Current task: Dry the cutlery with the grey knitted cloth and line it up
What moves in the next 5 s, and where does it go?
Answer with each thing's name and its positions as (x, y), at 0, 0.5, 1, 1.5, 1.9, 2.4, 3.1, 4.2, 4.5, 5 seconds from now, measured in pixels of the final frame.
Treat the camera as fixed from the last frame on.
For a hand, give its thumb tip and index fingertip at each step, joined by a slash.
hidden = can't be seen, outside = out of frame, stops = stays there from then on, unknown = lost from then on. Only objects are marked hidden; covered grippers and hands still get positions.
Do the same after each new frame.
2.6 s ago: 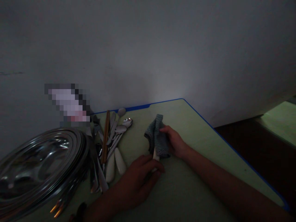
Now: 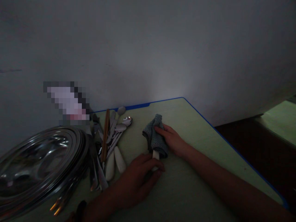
grey knitted cloth: (155, 136) (158, 137) (150, 127) (133, 104) (130, 92) (131, 92) (140, 76) (131, 96) (129, 91) (131, 98)
white-handled fork: (156, 153) (156, 152) (140, 135) (102, 96) (104, 96) (84, 94) (111, 81) (104, 92) (100, 86) (105, 96)
left hand: (159, 173)/(163, 174) (158, 172)/(163, 173) (133, 147)/(141, 150) (87, 107)/(87, 114) (94, 96)/(106, 95) (65, 86)/(67, 101) (87, 90)/(96, 87) (76, 94)/(82, 92) (72, 86)/(79, 86) (87, 96)/(94, 102)
right hand: (154, 127)/(152, 129) (157, 132)/(154, 129) (148, 115)/(147, 116) (128, 100)/(126, 101) (129, 86)/(126, 88) (131, 84)/(121, 81) (135, 71)/(134, 76) (122, 89)/(119, 83) (123, 78)/(125, 83) (123, 88)/(121, 91)

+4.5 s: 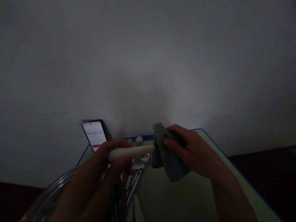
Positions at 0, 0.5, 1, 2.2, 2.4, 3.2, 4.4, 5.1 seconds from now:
grey knitted cloth: (169, 154) (170, 161) (170, 164) (158, 185) (150, 181) (173, 141) (172, 168) (173, 167)
white-handled fork: (143, 150) (144, 155) (148, 165) (134, 149) (132, 146) (139, 147) (146, 164) (142, 163)
left hand: (124, 157)/(125, 149) (132, 161)/(133, 159) (149, 168)/(150, 171) (140, 153)/(139, 154) (135, 150)/(133, 156) (143, 152)/(140, 154) (147, 169)/(149, 164) (143, 167)/(141, 171)
right hand: (163, 140)/(161, 141) (161, 148)/(158, 149) (157, 148)/(159, 144) (146, 157)/(146, 167) (150, 154)/(145, 161) (178, 121)/(177, 122) (157, 159)/(154, 159) (161, 152)/(156, 155)

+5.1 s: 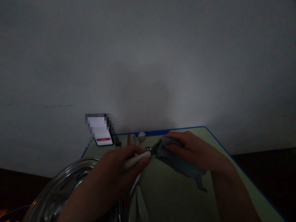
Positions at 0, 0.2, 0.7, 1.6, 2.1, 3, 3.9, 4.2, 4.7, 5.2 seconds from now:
grey knitted cloth: (177, 160) (172, 158) (169, 146) (165, 160) (176, 168) (165, 172) (188, 173) (184, 175) (177, 170) (188, 168)
white-handled fork: (146, 155) (146, 154) (135, 143) (147, 146) (157, 154) (149, 159) (161, 160) (164, 159) (158, 155) (157, 155)
left hand: (148, 159)/(145, 163) (150, 159)/(150, 164) (142, 147)/(142, 152) (145, 148)/(139, 151) (146, 154)/(146, 161) (151, 163)/(155, 167) (143, 152)/(142, 165) (157, 152)/(154, 165) (153, 151)/(148, 164) (137, 148)/(137, 159)
right hand: (166, 146)/(160, 148) (162, 146)/(156, 147) (168, 133)/(163, 138) (153, 145)/(156, 152) (163, 162)/(168, 166) (155, 162)/(158, 165) (175, 171)/(171, 165) (170, 169)/(169, 167) (164, 166)/(165, 164) (176, 165)/(170, 156)

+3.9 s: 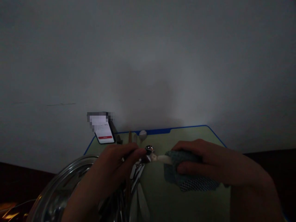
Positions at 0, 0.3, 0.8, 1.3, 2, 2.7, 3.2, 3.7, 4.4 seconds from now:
grey knitted cloth: (189, 173) (185, 176) (178, 170) (189, 168) (182, 156) (175, 132) (162, 148) (175, 161) (175, 142)
white-handled fork: (162, 159) (164, 158) (159, 155) (158, 154) (151, 126) (129, 126) (149, 152) (154, 158) (149, 171)
left hand: (144, 151)/(143, 164) (158, 152)/(155, 164) (154, 151)/(149, 163) (138, 147)/(138, 158) (147, 146)/(151, 142) (127, 125)/(137, 129) (154, 157)/(159, 152) (154, 160)/(149, 165) (143, 175)/(141, 180)
right hand: (176, 171)/(172, 165) (171, 169)/(170, 167) (165, 165)/(166, 163) (177, 165)/(171, 156) (171, 145)/(168, 142) (178, 119)/(172, 128) (165, 143)/(154, 136) (163, 153)/(162, 155) (182, 131)/(181, 145)

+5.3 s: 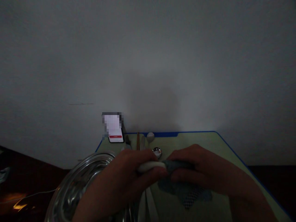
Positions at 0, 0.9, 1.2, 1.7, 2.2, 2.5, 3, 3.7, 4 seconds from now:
grey knitted cloth: (184, 184) (208, 198) (210, 219) (225, 218) outside outside (216, 164) (194, 213) (194, 209)
white-handled fork: (162, 166) (176, 184) (168, 193) (169, 181) (178, 186) (176, 194) (160, 187) (163, 184) (165, 183)
left hand: (164, 169)/(159, 171) (173, 205)/(155, 203) (169, 221)/(153, 200) (168, 191)/(162, 177) (177, 202)/(163, 198) (176, 205)/(159, 208) (161, 198)/(151, 198) (170, 195)/(158, 192) (173, 192)/(160, 193)
right hand: (169, 178)/(168, 178) (193, 178)/(185, 166) (183, 193)/(184, 189) (205, 210)/(186, 177) (211, 202)/(216, 202) (202, 206)/(209, 201) (227, 160)/(214, 164) (173, 202)/(181, 199) (175, 198)/(183, 195)

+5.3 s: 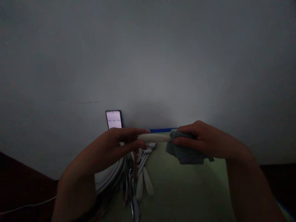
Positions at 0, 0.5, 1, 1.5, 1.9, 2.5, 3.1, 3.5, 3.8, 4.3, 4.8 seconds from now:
grey knitted cloth: (186, 149) (184, 148) (185, 150) (189, 153) (183, 147) (171, 145) (183, 152) (185, 153) (188, 152) (189, 153) (191, 154)
white-handled fork: (165, 138) (166, 140) (165, 140) (161, 138) (161, 137) (156, 132) (162, 139) (164, 137) (169, 135) stops
left hand: (144, 144)/(150, 136) (150, 148)/(154, 136) (157, 143)/(157, 140) (150, 131)/(148, 132) (151, 140)/(149, 132) (158, 139)/(159, 129) (152, 143)/(153, 135) (157, 138)/(147, 136) (161, 134)/(144, 136) (163, 137)/(154, 136) (164, 140)/(159, 128)
right hand: (174, 144)/(182, 150) (172, 143)/(179, 150) (170, 141)/(176, 147) (176, 145)/(176, 147) (176, 140)/(177, 145) (162, 135)/(162, 145) (170, 148)/(169, 148) (171, 146)/(170, 147) (176, 147)/(175, 149) (173, 145)/(172, 147) (173, 146)/(172, 148)

